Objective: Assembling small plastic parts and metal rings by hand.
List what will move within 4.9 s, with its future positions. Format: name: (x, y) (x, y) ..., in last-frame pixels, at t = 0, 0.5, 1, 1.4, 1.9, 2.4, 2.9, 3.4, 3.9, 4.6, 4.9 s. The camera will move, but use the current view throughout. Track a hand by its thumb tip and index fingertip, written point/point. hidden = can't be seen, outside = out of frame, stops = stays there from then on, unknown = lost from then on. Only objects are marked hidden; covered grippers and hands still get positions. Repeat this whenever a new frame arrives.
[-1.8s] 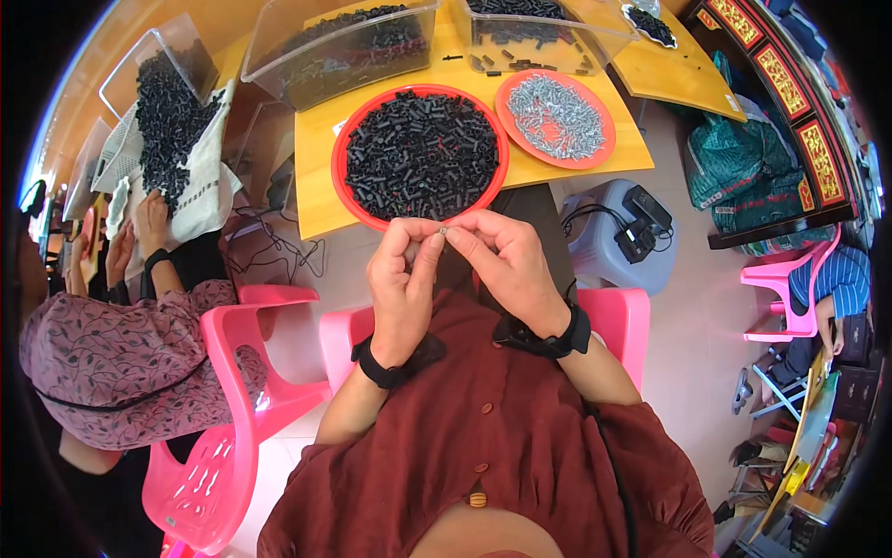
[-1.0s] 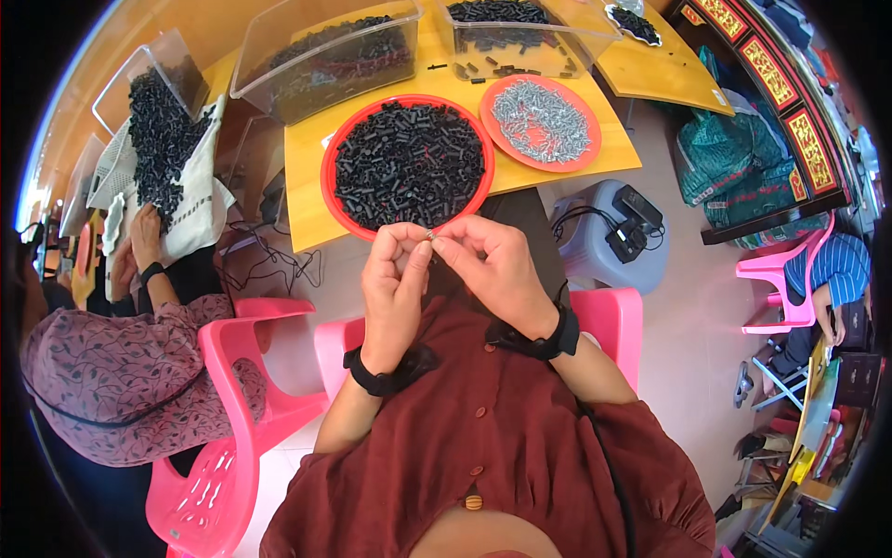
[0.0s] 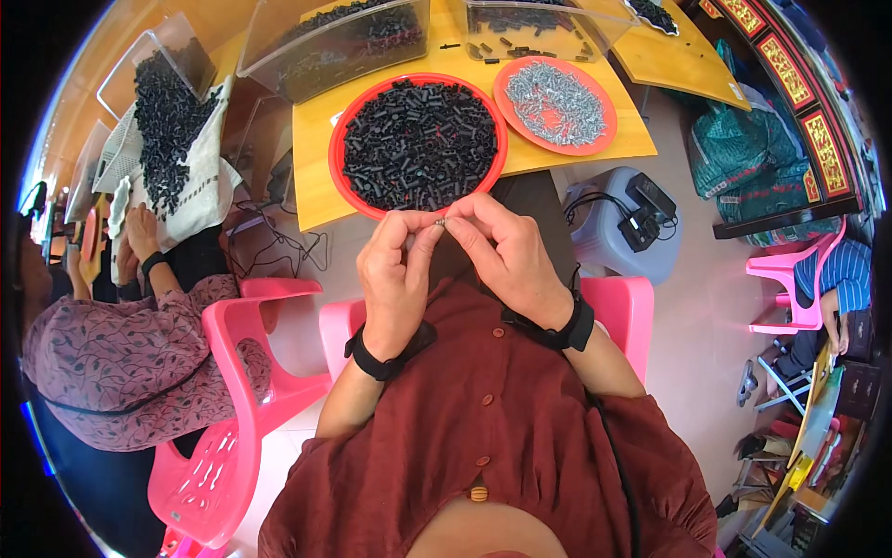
small metal spring: (443, 222) (442, 223) (444, 220) (443, 223) (443, 221) (439, 220) (458, 212) hidden hidden hidden hidden
left hand: (433, 230)/(430, 226) (431, 229)/(430, 227) (437, 228)/(438, 229) (434, 230)/(429, 230) (432, 233)/(431, 230) (430, 225)/(432, 230) (425, 217)/(436, 223) (433, 215)/(444, 221) (441, 220)/(450, 225) (422, 218)/(434, 221) (426, 220)/(435, 223)
right hand: (454, 224)/(456, 216) (454, 230)/(458, 221) (455, 226)/(459, 221) (452, 228)/(452, 222) (453, 225)/(444, 225) (447, 222)/(442, 218) (472, 201)/(461, 205) (550, 111)/(543, 117) (509, 164)/(502, 163) (460, 227)/(454, 222) (456, 231)/(455, 219)

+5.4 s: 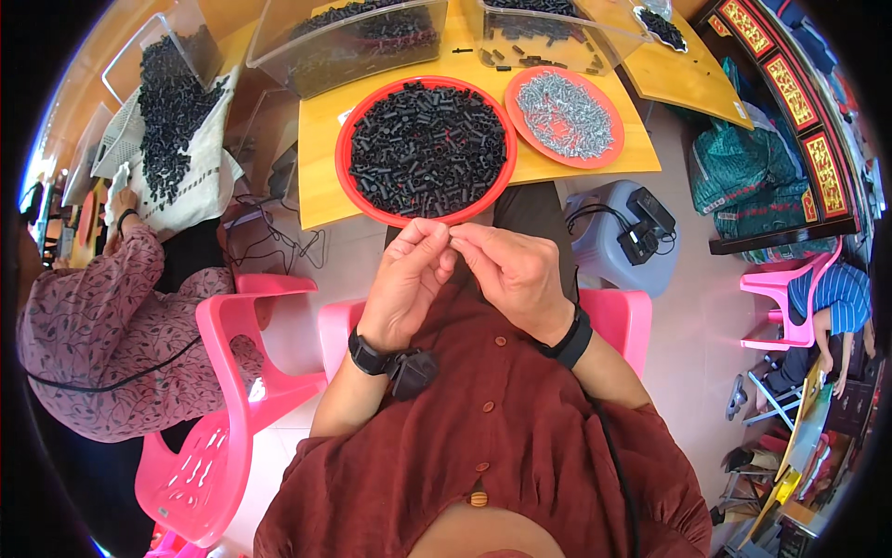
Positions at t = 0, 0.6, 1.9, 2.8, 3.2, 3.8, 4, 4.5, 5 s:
left hand: (435, 228)/(440, 233) (453, 232)/(469, 228) (441, 228)/(458, 220) (432, 224)/(437, 218) (440, 231)/(451, 220) (441, 233)/(448, 221) (441, 235)/(445, 222) (440, 236)/(440, 223) (430, 229)/(433, 223)
right hand: (466, 245)/(463, 233) (487, 209)/(478, 160) (471, 229)/(465, 213) (463, 251)/(460, 219) (465, 253)/(465, 213) (463, 257)/(471, 213) stops

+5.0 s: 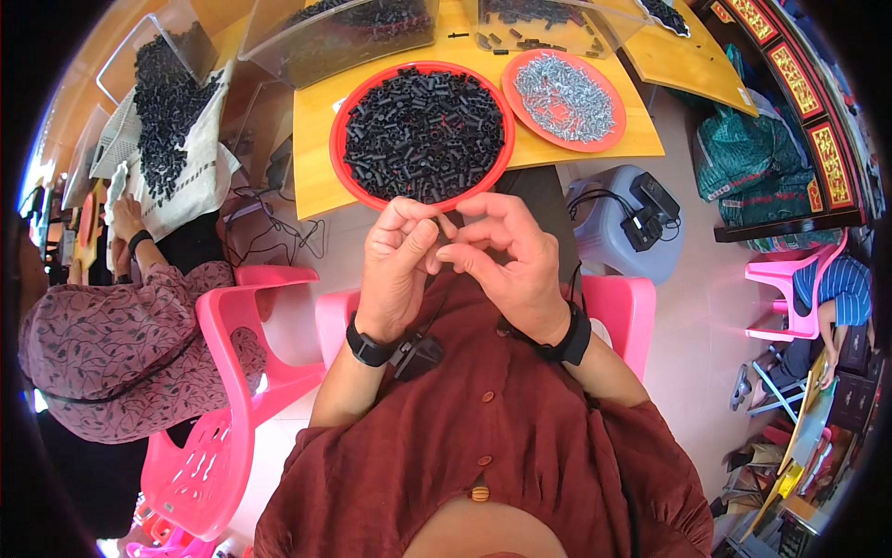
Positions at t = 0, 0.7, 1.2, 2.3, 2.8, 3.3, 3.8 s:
black plastic sleeve: (439, 225) (439, 225) (438, 224) (440, 220) (460, 218) (454, 214) hidden
left hand: (424, 221)/(427, 214) (418, 221)/(432, 203) (417, 217)/(432, 203) (424, 218)/(436, 203) (440, 216)/(458, 198) (441, 215)/(457, 204) (447, 220)/(458, 208)
right hand: (453, 246)/(466, 206) (453, 251)/(465, 224) (449, 247)/(448, 234) (443, 243)/(442, 266) (452, 245)/(462, 209) (452, 241)/(462, 207) (458, 246)/(479, 222)

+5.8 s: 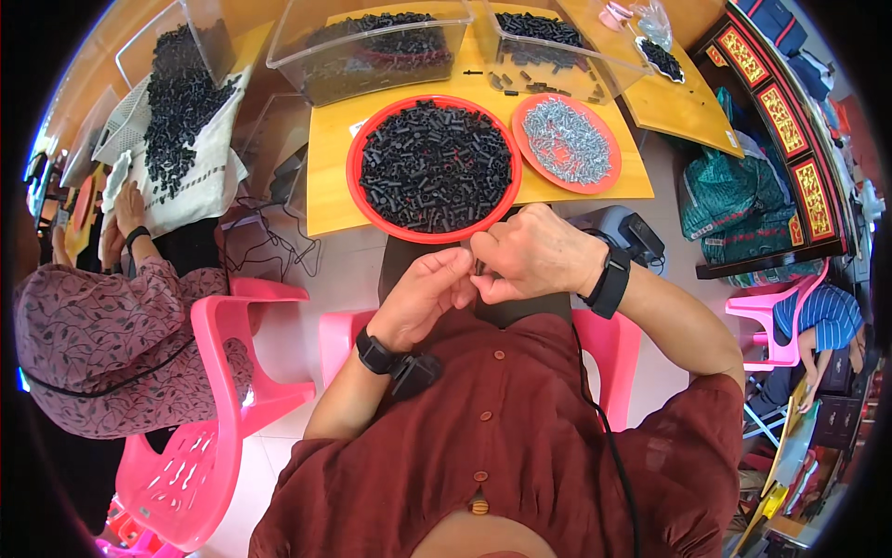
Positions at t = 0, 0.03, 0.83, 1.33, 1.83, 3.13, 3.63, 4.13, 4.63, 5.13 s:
black plastic sleeve: hidden hidden hidden hidden hidden hidden (450, 134) (455, 161) (448, 167) (457, 172)
left hand: (463, 253)/(478, 269) (461, 250)/(477, 267) (456, 244)/(479, 257) (456, 245)/(475, 257) (450, 244)/(467, 254) (446, 146)/(446, 137) (446, 134)/(449, 125) (442, 162)/(454, 152) (433, 168)/(446, 158) (444, 167)/(459, 162)
right hand: (487, 279)/(503, 256) (485, 280)/(502, 256) (536, 32)/(556, 27) (483, 140)/(489, 138) (486, 125)/(496, 140) (583, 183)/(582, 192) (560, 158)/(564, 159) (558, 162)/(563, 162) (569, 152)/(572, 154) (561, 161)/(565, 163)

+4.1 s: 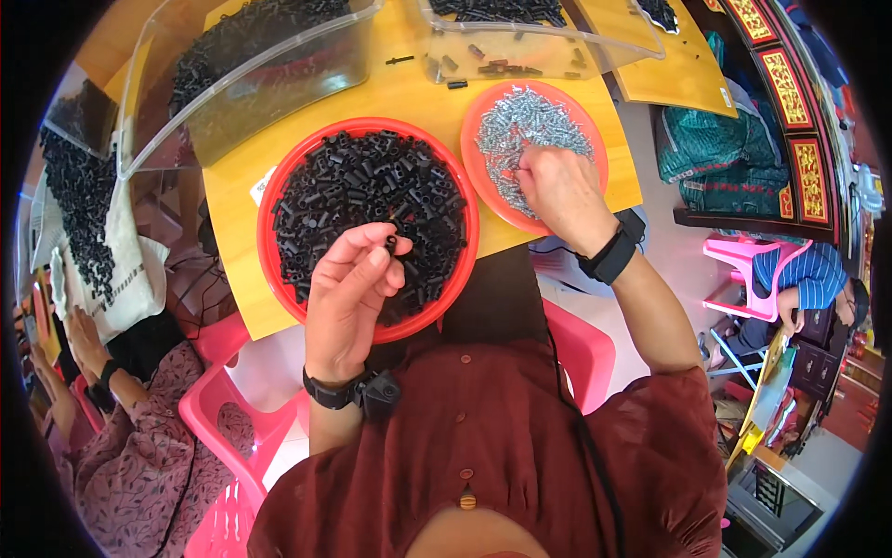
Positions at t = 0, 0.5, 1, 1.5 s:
black plastic sleeve: (390, 243) (383, 247) (396, 255) (533, 234)
small metal spring: hidden hidden (519, 173) (538, 229)
left hand: (374, 252)/(387, 226) (363, 255)/(378, 232) (378, 254)/(396, 238) (529, 239)/(533, 212)
right hand: (527, 173)/(534, 172) (542, 164)/(546, 166) (532, 172)/(537, 173) (544, 227)/(539, 237)

